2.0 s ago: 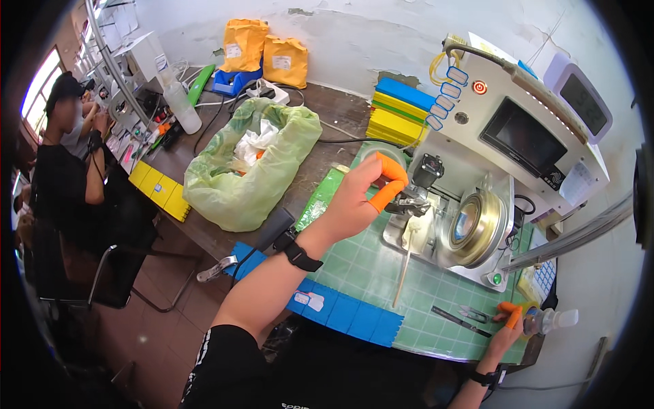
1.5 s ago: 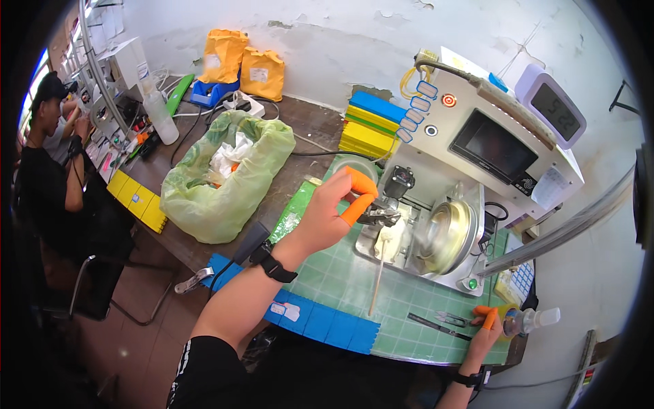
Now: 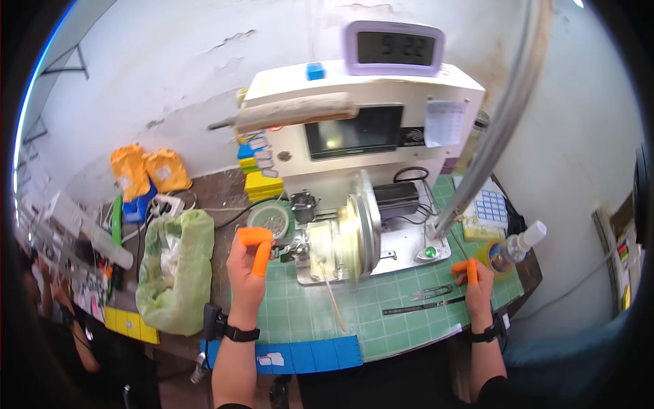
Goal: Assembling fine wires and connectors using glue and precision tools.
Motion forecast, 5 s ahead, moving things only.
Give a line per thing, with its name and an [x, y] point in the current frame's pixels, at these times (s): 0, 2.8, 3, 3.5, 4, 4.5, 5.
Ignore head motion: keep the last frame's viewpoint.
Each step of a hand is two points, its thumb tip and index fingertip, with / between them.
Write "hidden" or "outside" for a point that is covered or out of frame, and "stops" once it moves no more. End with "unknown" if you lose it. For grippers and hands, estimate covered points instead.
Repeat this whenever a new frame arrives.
right hand: [469, 263]/[456, 269] [471, 259]/[457, 267] [471, 258]/[457, 267] [471, 258]/[457, 267] [470, 259]/[457, 267] [471, 259]/[457, 268] [436, 294]/[433, 283]

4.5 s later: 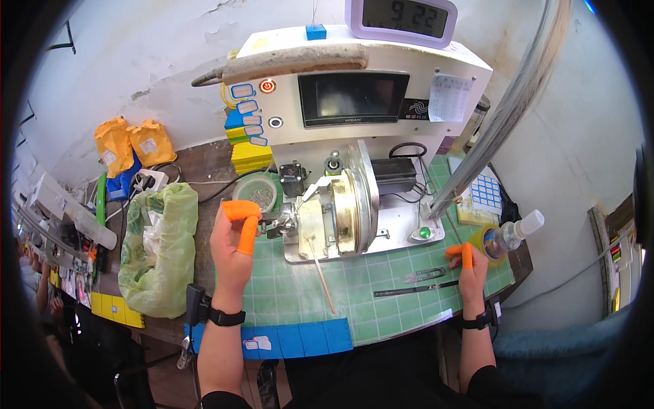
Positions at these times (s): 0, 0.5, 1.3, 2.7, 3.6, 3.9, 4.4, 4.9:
small metal thread snips: [424, 275] [424, 275] [426, 277] [306, 242] [323, 303] [409, 295] [426, 270] [420, 278]
left hand: [255, 220]/[255, 213] [261, 220]/[260, 211] [292, 227]/[288, 225] [279, 218]/[281, 214] [260, 221]/[262, 216] [267, 209]/[274, 200] [229, 261]/[237, 247] [283, 239]/[280, 201]
right hand: [465, 246]/[451, 253] [429, 278]/[426, 268] [427, 285]/[424, 274] [321, 230]/[293, 246] [337, 283]/[321, 317] [403, 304]/[398, 297] [428, 278]/[424, 266] [301, 287]/[296, 251]

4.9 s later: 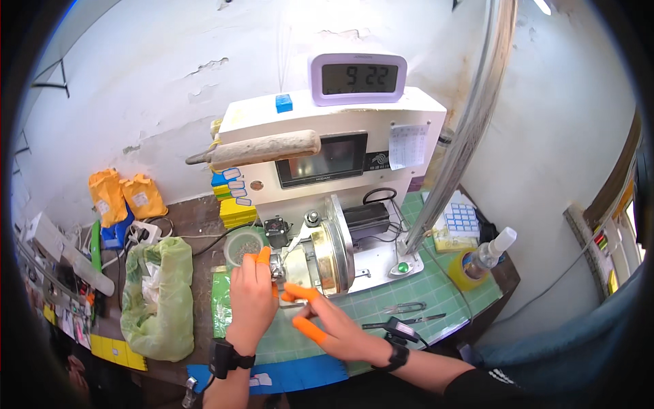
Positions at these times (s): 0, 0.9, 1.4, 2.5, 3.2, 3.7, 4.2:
white glue bottle with teal nozzle: hidden hidden hidden hidden hidden [560, 186] [361, 213]
left hand: [275, 285]/[268, 251] [258, 279]/[261, 256] [268, 270]/[261, 265] [299, 279]/[292, 272] [297, 276]/[291, 271] [285, 283]/[281, 276] [287, 283]/[284, 279]
right hand: [295, 325]/[287, 294] [268, 272]/[263, 262] [271, 274]/[267, 253] [332, 282]/[315, 287] unknown

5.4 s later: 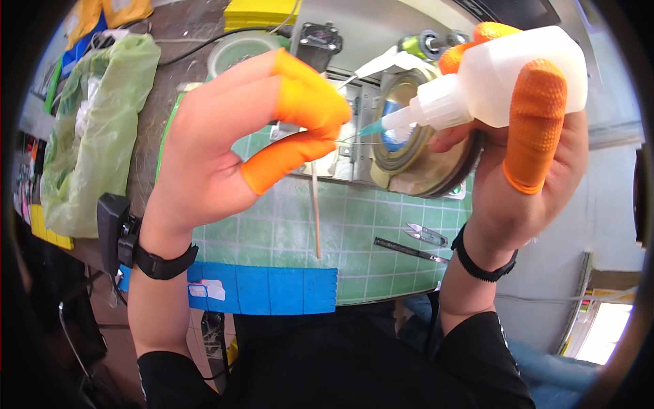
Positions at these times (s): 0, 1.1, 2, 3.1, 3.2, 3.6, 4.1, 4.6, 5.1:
slim black craft knife: [412, 251] [412, 251] [549, 235] [476, 167] [473, 167] [462, 263] [413, 258] stops
left hand: [315, 148]/[317, 135] [242, 105]/[249, 97] [311, 141]/[309, 135] [315, 148]/[314, 132] [314, 147]/[313, 131] [307, 145]/[304, 136] [355, 144]/[363, 130] [266, 136]/[262, 112] [133, 280]/[115, 276]
right hand: [540, 101]/[518, 47] [556, 262]/[556, 254] [608, 268]/[581, 224] [358, 174]/[382, 126] [354, 173]/[378, 127] [436, 271]/[449, 253] [494, 180]/[510, 170] [494, 181]/[508, 169] [517, 153]/[524, 144]

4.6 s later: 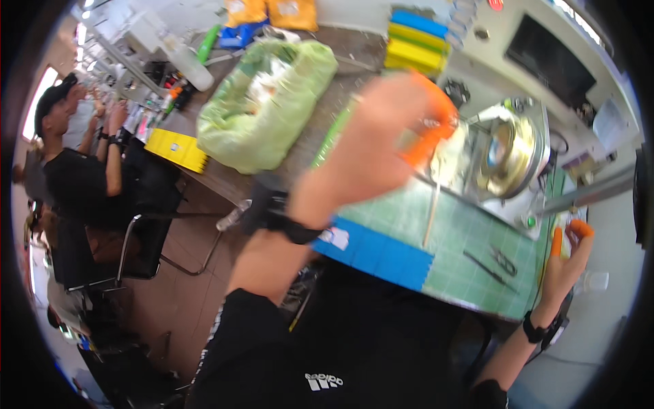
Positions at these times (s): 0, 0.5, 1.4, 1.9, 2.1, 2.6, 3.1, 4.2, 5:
fine wire with small metal end piece: hidden hidden hidden [365, 328] [386, 315] [389, 315] hidden hidden hidden
left hand: [438, 136]/[442, 122] [321, 183]/[315, 172] [77, 304]/[70, 303] [360, 317]/[352, 304] [382, 324]/[367, 307] [369, 315]/[373, 308] [354, 294]/[354, 278] [258, 240]/[258, 226] [280, 239]/[277, 229]
right hand: [564, 232]/[576, 223] [587, 214]/[593, 206] [584, 249]/[580, 226] [389, 357]/[406, 310] [389, 325]/[402, 303] [386, 326]/[396, 309] [367, 298]/[372, 285] [348, 278]/[345, 234] [355, 275]/[350, 235]

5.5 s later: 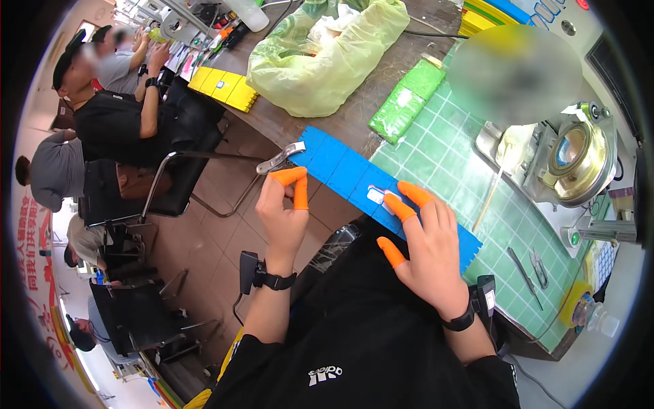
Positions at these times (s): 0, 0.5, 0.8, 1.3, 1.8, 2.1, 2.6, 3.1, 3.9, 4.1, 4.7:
left hand: [302, 183]/[300, 172] [290, 176]/[283, 166] [304, 175]/[301, 165] [274, 179]/[265, 172] [305, 187]/[296, 165] [295, 207]/[312, 207] [151, 189]/[147, 180] [492, 103]/[490, 86] [471, 53]/[459, 47] [474, 54]/[458, 51] [462, 67]/[463, 63]
right hand: [393, 241]/[395, 200] [389, 241]/[391, 203] [395, 243]/[397, 204] [392, 241]/[394, 205] [394, 238]/[395, 203] [393, 237]/[395, 205] [407, 245]/[422, 187] [505, 304]/[512, 294] [498, 283]/[506, 279] [484, 257]/[492, 237] [462, 232]/[472, 207]

